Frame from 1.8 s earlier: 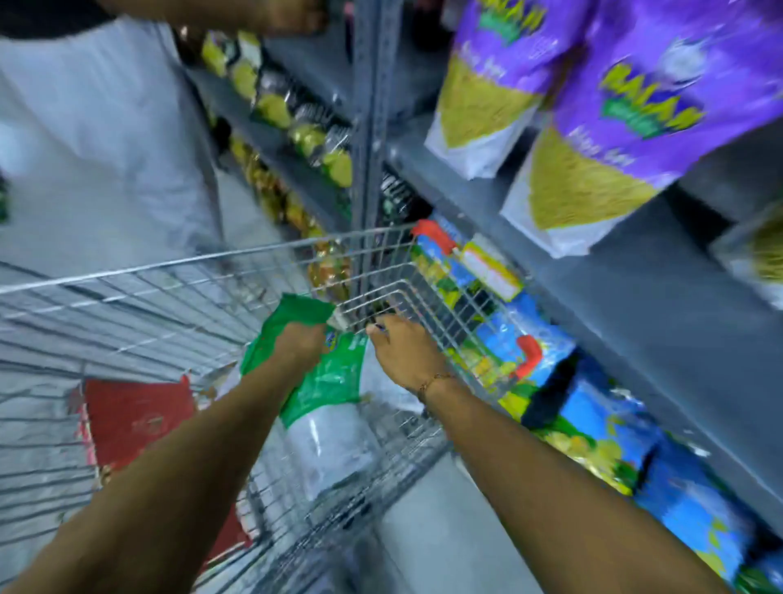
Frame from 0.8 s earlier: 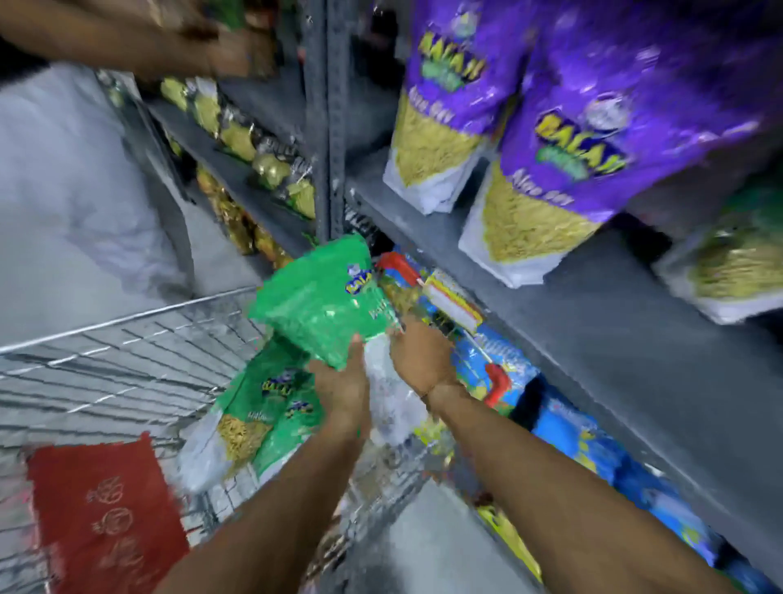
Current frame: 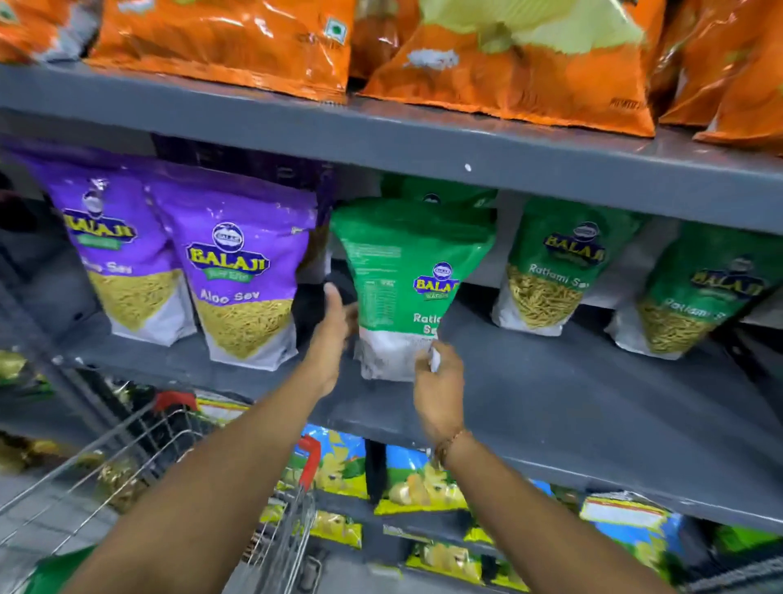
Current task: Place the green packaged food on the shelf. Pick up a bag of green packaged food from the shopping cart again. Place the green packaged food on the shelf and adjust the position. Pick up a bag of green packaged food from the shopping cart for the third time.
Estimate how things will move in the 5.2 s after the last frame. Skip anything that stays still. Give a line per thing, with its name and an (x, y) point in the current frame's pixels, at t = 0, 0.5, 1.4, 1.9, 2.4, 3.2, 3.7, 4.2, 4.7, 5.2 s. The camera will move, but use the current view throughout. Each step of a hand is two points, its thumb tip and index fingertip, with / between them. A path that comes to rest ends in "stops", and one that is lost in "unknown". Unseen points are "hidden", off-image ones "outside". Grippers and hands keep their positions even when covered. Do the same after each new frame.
green Balaji Ratlami Sev bag: (407, 288) (393, 326) stops
green Balaji Ratlami Sev bag: (51, 573) (51, 573) (51, 573) outside outside (670, 382) (622, 324) (652, 338) (705, 332) (705, 332)
left hand: (343, 284)/(380, 301) (352, 294)/(362, 311) (35, 552)/(51, 569) unknown
right hand: (429, 353)/(434, 344) (485, 350)/(459, 352) (155, 501)/(144, 528) unknown

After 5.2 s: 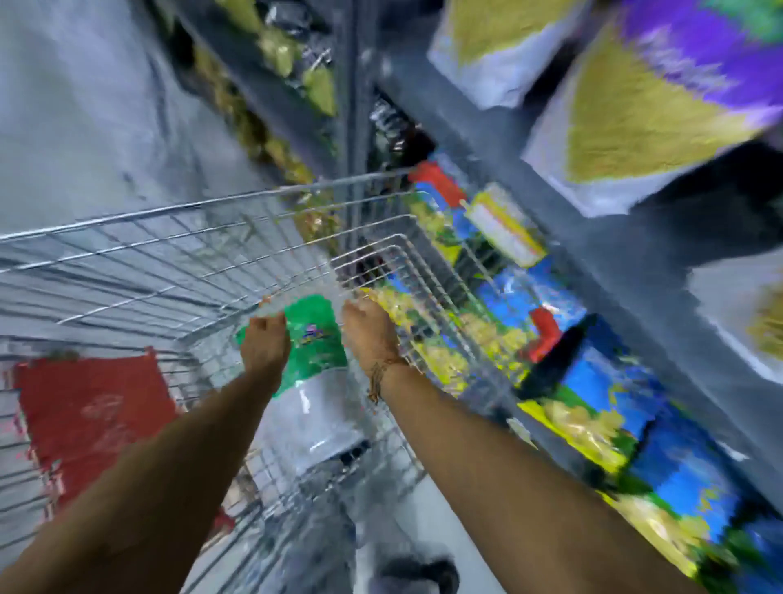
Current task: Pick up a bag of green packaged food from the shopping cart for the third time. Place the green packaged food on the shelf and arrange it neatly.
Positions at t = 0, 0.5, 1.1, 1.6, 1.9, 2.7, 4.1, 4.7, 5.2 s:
green Balaji Ratlami Sev bag: (749, 312) (749, 312) (749, 312) (749, 312) (749, 312) (749, 312) outside outside outside
green Balaji Ratlami Sev bag: (310, 382) (310, 368) (495, 243) outside outside outside outside stops
left hand: (280, 319)/(288, 341) (297, 372)/(301, 384) (442, 258)/(429, 235) outside outside outside outside outside outside
right hand: (332, 303)/(329, 321) (330, 370)/(338, 363) (522, 301)/(538, 259) outside unknown

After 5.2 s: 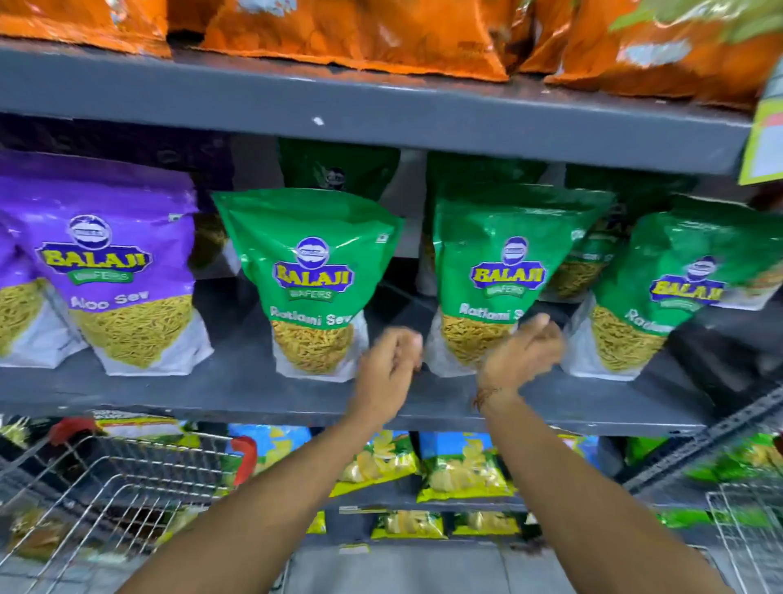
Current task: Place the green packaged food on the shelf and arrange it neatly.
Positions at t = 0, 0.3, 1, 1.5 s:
green Balaji Ratlami Sev bag: (499, 279) (497, 278) (523, 285) (523, 285)
left hand: (417, 322)/(422, 324) (444, 247)/(457, 250) (477, 336)/(463, 359) (624, 248)/(597, 247)
right hand: (552, 306)/(529, 316) (567, 239)/(560, 239) (595, 329)/(564, 332) (732, 259)/(721, 248)

